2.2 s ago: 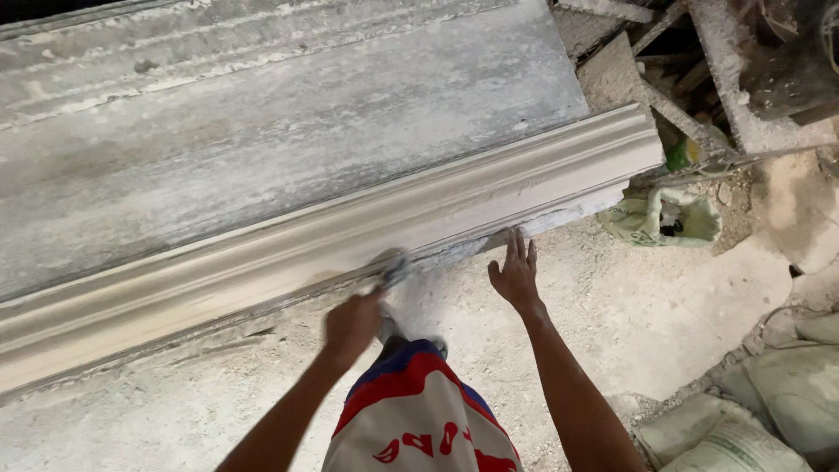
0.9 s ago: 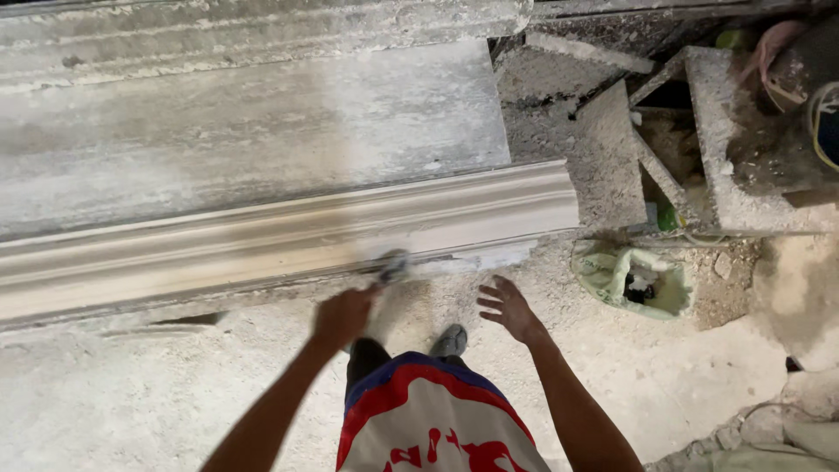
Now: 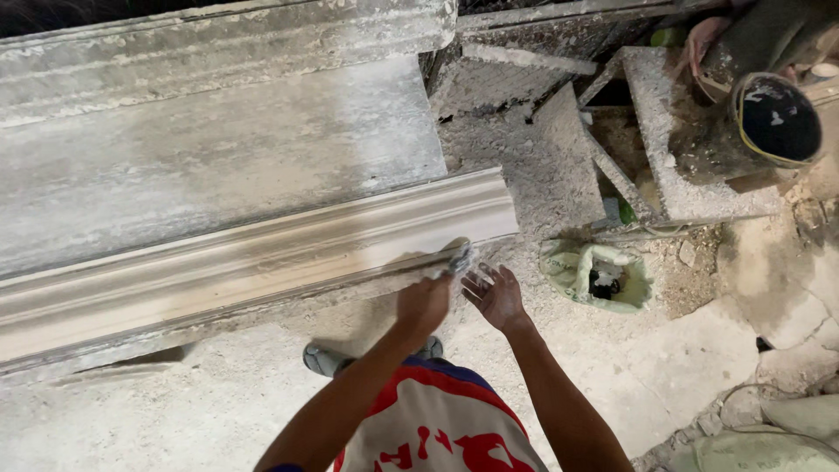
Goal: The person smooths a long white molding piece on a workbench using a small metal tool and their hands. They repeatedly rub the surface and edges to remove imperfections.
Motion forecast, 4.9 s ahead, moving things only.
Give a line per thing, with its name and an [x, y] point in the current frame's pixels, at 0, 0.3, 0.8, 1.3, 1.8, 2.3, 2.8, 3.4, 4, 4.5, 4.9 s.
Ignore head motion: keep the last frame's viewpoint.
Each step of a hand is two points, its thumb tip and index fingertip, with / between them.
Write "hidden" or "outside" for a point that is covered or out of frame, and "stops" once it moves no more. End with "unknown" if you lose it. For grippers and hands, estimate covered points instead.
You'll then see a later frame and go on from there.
small metal scraper: [455, 265] [466, 260] [455, 262] [485, 249] [428, 313] [156, 465] outside outside outside outside outside
left hand: [438, 285]/[446, 275] [440, 282]/[450, 271] [450, 280]/[456, 269] [476, 273]/[480, 263] [414, 335]/[429, 305] outside outside outside outside outside outside
right hand: [502, 265]/[481, 265] [508, 258]/[488, 260] [511, 260]/[509, 255] [517, 269]/[516, 266] [503, 288]/[498, 299] [289, 354]/[288, 341] outside outside outside outside outside

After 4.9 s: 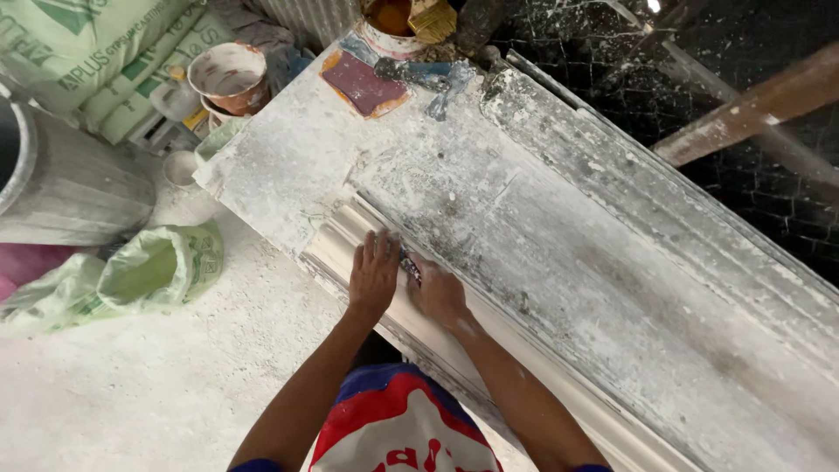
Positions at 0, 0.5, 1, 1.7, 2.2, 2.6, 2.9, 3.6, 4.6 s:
small metal scraper: [408, 264] [385, 227] [363, 214] [399, 213] [392, 219] [400, 229] [465, 289] [495, 323] [653, 455]
left hand: [383, 266]/[393, 235] [374, 241]/[375, 210] [353, 225]/[355, 206] [377, 229]/[388, 215] [365, 209]/[391, 208] [380, 220]/[401, 213] [454, 282]/[467, 274] [479, 312]/[496, 311] [648, 452]/[646, 438]
right hand: [410, 277]/[411, 252] [382, 238]/[390, 222] [361, 224]/[366, 205] [402, 278]/[414, 255] [492, 335]/[519, 327] [501, 353]/[529, 344] [501, 353]/[529, 344] [593, 443]/[631, 444] outside

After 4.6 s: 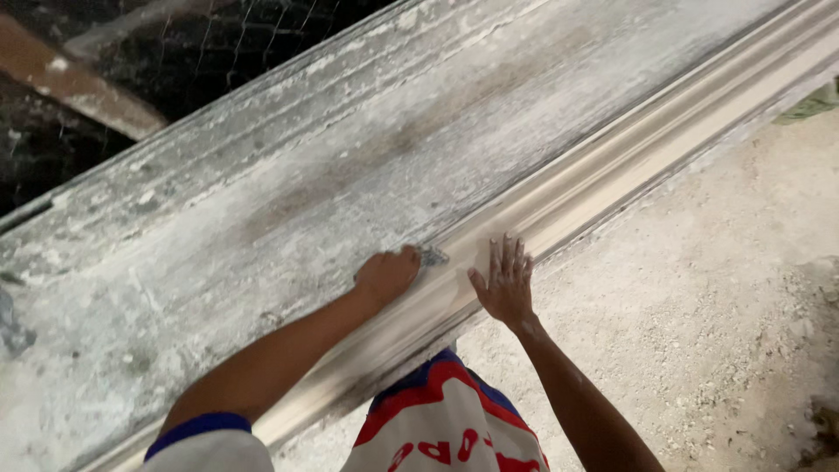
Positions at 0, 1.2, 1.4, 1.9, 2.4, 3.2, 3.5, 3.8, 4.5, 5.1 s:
small metal scraper: [422, 258] [534, 188] [576, 154] [633, 112] [600, 114] [703, 64] [724, 45] [778, 4] outside outside
left hand: [415, 264]/[410, 256] [518, 199]/[525, 182] [570, 155]/[555, 148] [627, 118]/[618, 115] [608, 118]/[600, 108] [701, 68]/[689, 60] [723, 49]/[713, 49] [776, 5]/[758, 5] outside outside
right hand: [472, 271]/[497, 239] [635, 165]/[650, 131] [637, 159]/[644, 125] [646, 150]/[659, 112] [719, 79]/[718, 56] [790, 38]/[793, 8] outside outside outside outside

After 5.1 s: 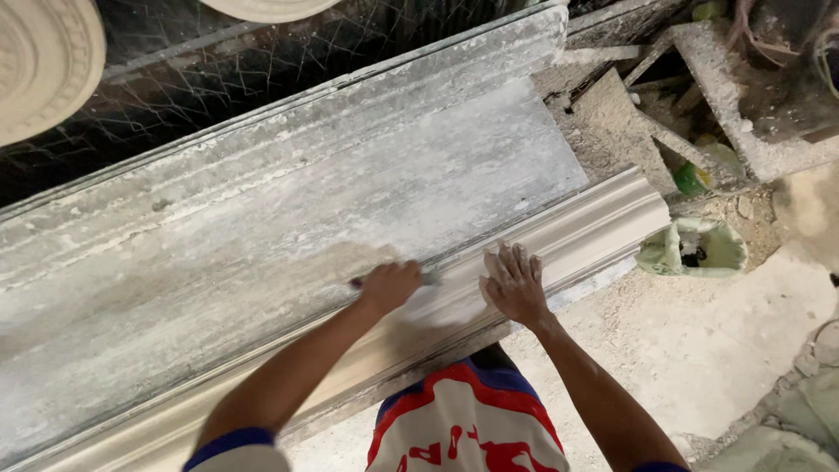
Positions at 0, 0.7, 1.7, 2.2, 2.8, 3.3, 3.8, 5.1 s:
small metal scraper: [418, 279] [452, 269] [544, 242] [575, 223] [614, 181] [579, 140] [438, 215] outside
left hand: [405, 284]/[408, 278] [443, 277]/[451, 265] [540, 245]/[534, 239] [567, 229]/[567, 219] [604, 187]/[599, 183] [587, 135]/[564, 145] [444, 229]/[424, 223] outside
right hand: [490, 279]/[495, 252] [628, 227]/[643, 201] [656, 209]/[659, 184] [642, 218]/[678, 187] [608, 219]/[652, 179] [612, 215]/[643, 179] [638, 209]/[652, 182] outside

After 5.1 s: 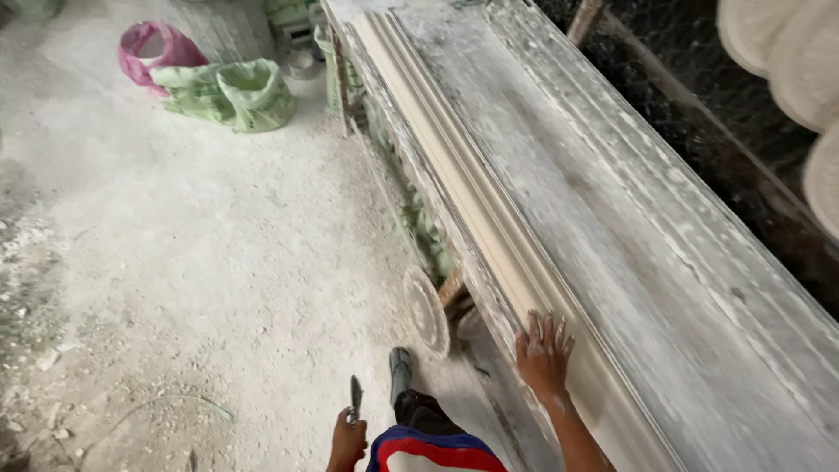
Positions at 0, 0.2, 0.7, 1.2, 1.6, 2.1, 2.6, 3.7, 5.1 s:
small metal scraper: [355, 404] [356, 342] [355, 197] [348, 32] [358, 17] outside [358, 2] outside [334, 4]
left hand: [366, 415]/[353, 399] [365, 347]/[353, 337] [362, 199]/[354, 191] [350, 53]/[342, 32] [374, 30]/[360, 21] [366, 23]/[354, 3] [360, 12]/outside outside [314, 3]/[324, 5]
right hand: [518, 335]/[533, 312] [500, 273]/[513, 253] [462, 172]/[476, 158] [388, 71]/[396, 58] [377, 62]/[385, 39] [379, 45]/[386, 34] [380, 38]/[388, 29] [380, 38]/[388, 26] [374, 47]/[388, 37]

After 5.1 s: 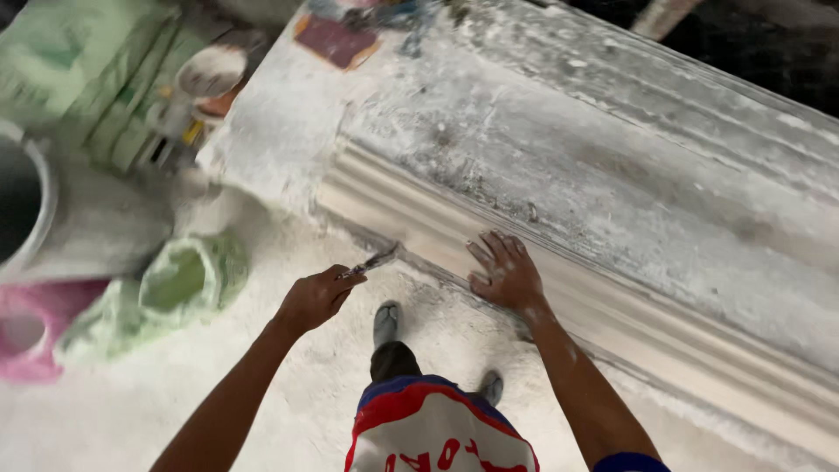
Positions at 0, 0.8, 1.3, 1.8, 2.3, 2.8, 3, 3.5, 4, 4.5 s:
small metal scraper: [370, 264] [346, 207] [392, 226] [430, 247] [572, 332] [562, 321] [634, 368] [668, 372] [652, 347] [700, 382]
left hand: [349, 289]/[361, 277] [316, 212]/[335, 212] [362, 231]/[377, 231] [398, 253]/[410, 254] [548, 340]/[551, 337] [535, 332]/[545, 326] [608, 372]/[614, 372] [644, 384]/[641, 386] [626, 354]/[634, 351] [675, 387]/[676, 387]
right hand: [472, 275]/[471, 242] [474, 301]/[504, 291] [473, 305]/[504, 290] [494, 324]/[528, 317] [571, 363]/[610, 361] [643, 401]/[679, 400] [649, 405]/[685, 401] [654, 397]/[695, 404] [689, 433]/[713, 434] [778, 458]/[812, 462]

